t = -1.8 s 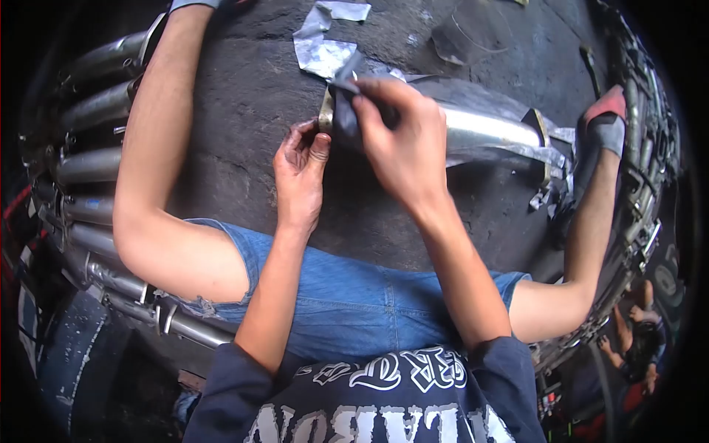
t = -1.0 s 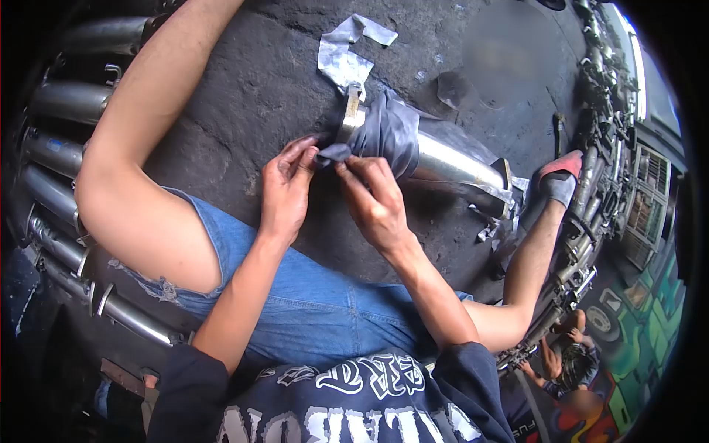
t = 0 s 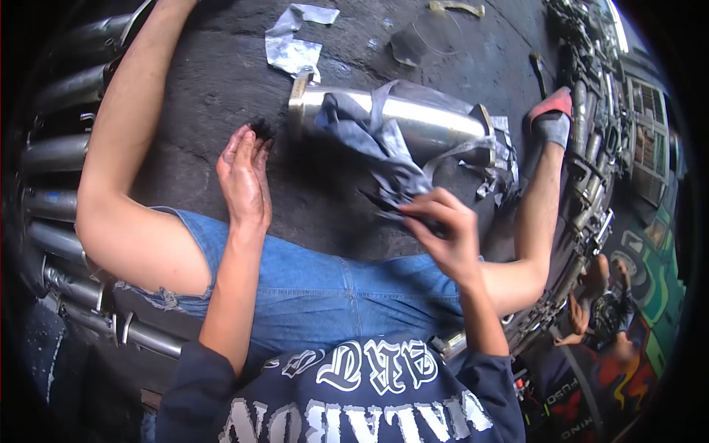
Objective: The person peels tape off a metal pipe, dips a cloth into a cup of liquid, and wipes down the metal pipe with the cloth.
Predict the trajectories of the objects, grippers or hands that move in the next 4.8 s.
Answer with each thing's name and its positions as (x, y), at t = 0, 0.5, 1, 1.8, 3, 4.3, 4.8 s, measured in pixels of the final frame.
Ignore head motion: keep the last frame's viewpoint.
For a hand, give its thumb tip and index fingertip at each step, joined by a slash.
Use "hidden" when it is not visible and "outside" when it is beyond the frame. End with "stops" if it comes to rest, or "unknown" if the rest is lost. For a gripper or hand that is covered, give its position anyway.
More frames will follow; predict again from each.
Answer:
tattered grey rag: (377, 155) (541, 371) (585, 357) (378, 216) (412, 162) (410, 153) (411, 144)
small black scrubbing wad: (260, 131) (308, 139) (277, 149) (245, 161) (266, 149) (275, 141) (275, 142)
left hand: (245, 134)/(251, 123) (320, 140)/(323, 123) (569, 100)/(570, 86) (253, 160)/(244, 138) (290, 143)/(282, 134) (294, 130)/(282, 124) (294, 134)/(289, 133)
right hand: (409, 222)/(406, 207) (592, 413)/(590, 416) (596, 392)/(601, 389) (375, 223)/(383, 199) (384, 126)/(387, 114) (363, 106)/(367, 98) (346, 111)/(353, 91)

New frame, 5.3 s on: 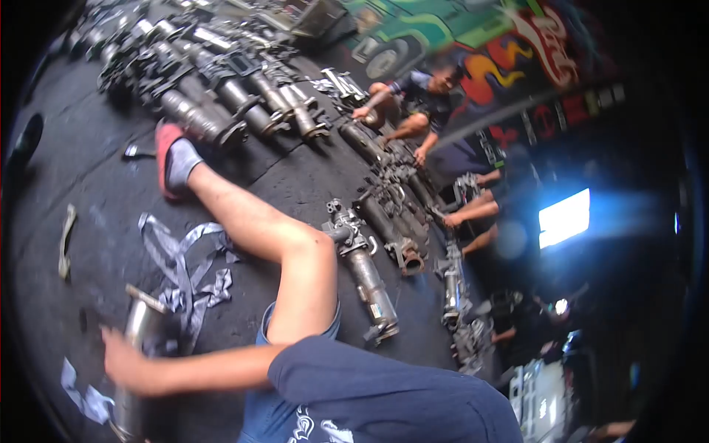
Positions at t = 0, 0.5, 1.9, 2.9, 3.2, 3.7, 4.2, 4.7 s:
flanged steel pipe: (134, 346) (135, 360) (138, 365) (138, 365) (138, 365) (136, 365) (133, 361) (133, 357)
tattered grey rag: (166, 349) (167, 379) (136, 437) (166, 436) (138, 437) (164, 400) (146, 402) (144, 434)
left hand: (141, 428)/(136, 429) (141, 441)/(139, 442) outside/(145, 440) outside outside (147, 442)/(143, 442) (145, 439)/(139, 438) (145, 440)/(138, 438)
right hand: (119, 369)/(116, 351) (150, 428)/(143, 421) (152, 441)/(143, 440) (174, 430)/(163, 431) (148, 435)/(132, 431) (160, 377)/(151, 378) (147, 427)/(131, 419) (154, 434)/(142, 426)

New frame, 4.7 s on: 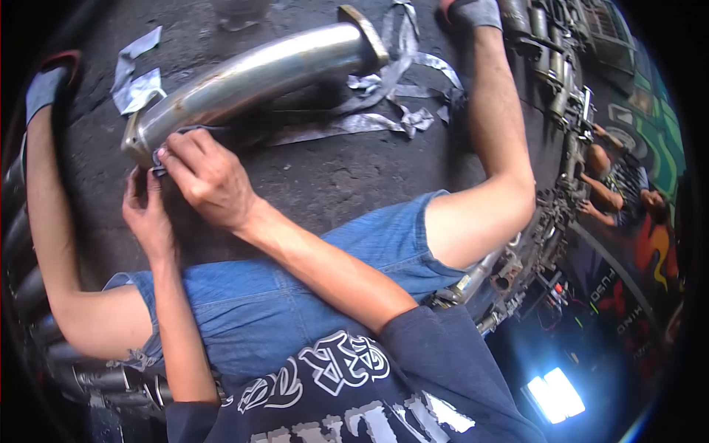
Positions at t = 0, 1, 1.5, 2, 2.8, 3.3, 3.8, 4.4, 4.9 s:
flanged steel pipe: (255, 78) (252, 81) (255, 90) (257, 88) hidden hidden hidden (240, 86) (253, 90)
tattered grey rag: (164, 162) (392, 57) (364, 30) (351, 20) hidden hidden hidden (378, 60) (378, 62)
right hand: (177, 173)/(174, 150) (405, 56)/(397, 38) (370, 26)/(357, 14) (348, 9)/(340, 1) unknown

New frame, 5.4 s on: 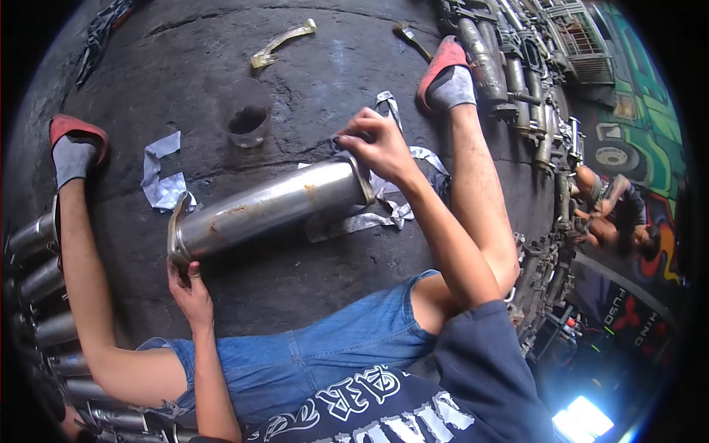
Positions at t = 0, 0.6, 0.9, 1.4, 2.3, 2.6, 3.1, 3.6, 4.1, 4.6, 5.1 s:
flanged steel pipe: (270, 207) (270, 211) (265, 213) (272, 210) (265, 206) (281, 201) (265, 205) (267, 205) (269, 201) (263, 197) (258, 198)
tattered grey rag: (349, 150) (352, 196) (324, 209) (395, 224) (328, 154) (263, 192) (456, 166) (373, 110) (405, 152) (381, 150) (365, 166)
right hand: (344, 144)/(342, 137) (369, 202)/(353, 187) (332, 175)/(327, 167) (435, 224)/(430, 211) (315, 189)/(316, 173) (212, 236)/(213, 219) (508, 172)/(506, 149) (414, 103)/(404, 78) (456, 147)/(446, 131) (389, 153)/(381, 137) (369, 188)/(365, 179)

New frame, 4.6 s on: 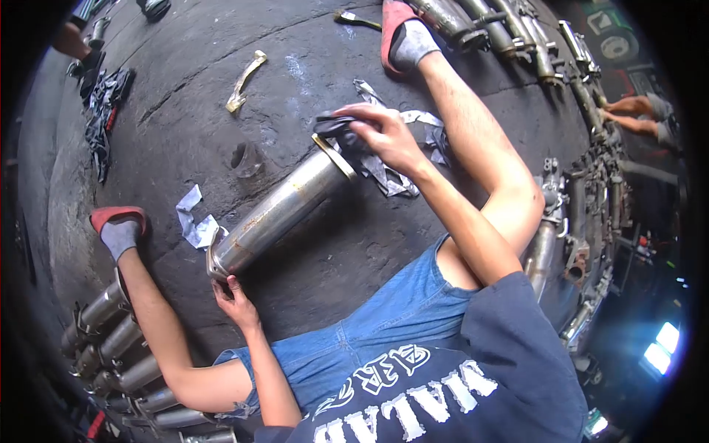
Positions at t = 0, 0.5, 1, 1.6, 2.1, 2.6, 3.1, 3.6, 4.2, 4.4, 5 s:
flanged steel pipe: (277, 210) (274, 213) (278, 213) (275, 214) (274, 215) (274, 220) (280, 214) (270, 219) (269, 221) (269, 217) (277, 234)
tattered grey rag: (343, 133) (334, 153) (313, 141) (326, 150) (336, 145) (323, 149) (334, 156) (321, 172) (400, 177) (367, 180) (374, 181)
left hand: (230, 274)/(223, 265) (228, 272)/(224, 266) (227, 271)/(225, 265) (233, 267)/(226, 266) (234, 266)/(227, 265) (232, 269)/(227, 271) (226, 271)/(225, 268) (224, 268)/(216, 266) (223, 268)/(217, 265) (222, 268)/(215, 266) (218, 286)/(213, 284)
right hand: (351, 132)/(338, 122) (347, 169)/(338, 164) (317, 142)/(319, 135) (325, 148)/(327, 144) (332, 144)/(330, 140) (342, 160)/(341, 154) (313, 143)/(313, 140) (354, 185)/(338, 183) (439, 163)/(437, 156) (385, 171)/(379, 157) (347, 187)/(363, 182)

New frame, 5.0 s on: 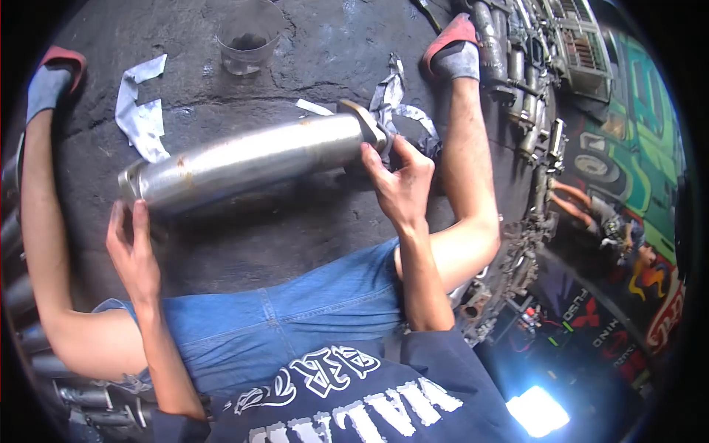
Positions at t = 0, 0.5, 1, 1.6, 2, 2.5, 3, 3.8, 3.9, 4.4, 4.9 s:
flanged steel pipe: (255, 158) (237, 191) (229, 175) (226, 182) (175, 195) (225, 187) (218, 188) (226, 179) (226, 177) (211, 162) (210, 177)
tattered grey rag: (397, 157) (368, 150) (418, 169) (310, 161) (298, 175) (330, 167) (322, 144) (223, 158) (225, 158) (191, 146) (170, 154)
left hand: (138, 201)/(128, 196) (130, 220)/(133, 234) (118, 179)/(122, 193) (118, 186)/(127, 195) (116, 194)/(129, 198) (117, 196)/(129, 210) (117, 199)/(129, 212) (106, 166)/(122, 163) (107, 160)/(124, 158) (64, 182)/(120, 169) (70, 217)/(129, 194)
right hand: (367, 147)/(380, 151) (337, 169)/(349, 173) (462, 190)/(462, 180) (328, 150)/(327, 136) (207, 199)/(207, 165) (268, 171)/(271, 157) (259, 158)/(260, 158) (138, 204)/(123, 171) (149, 215)/(131, 190) (119, 174)/(106, 163) (116, 173)/(99, 165)

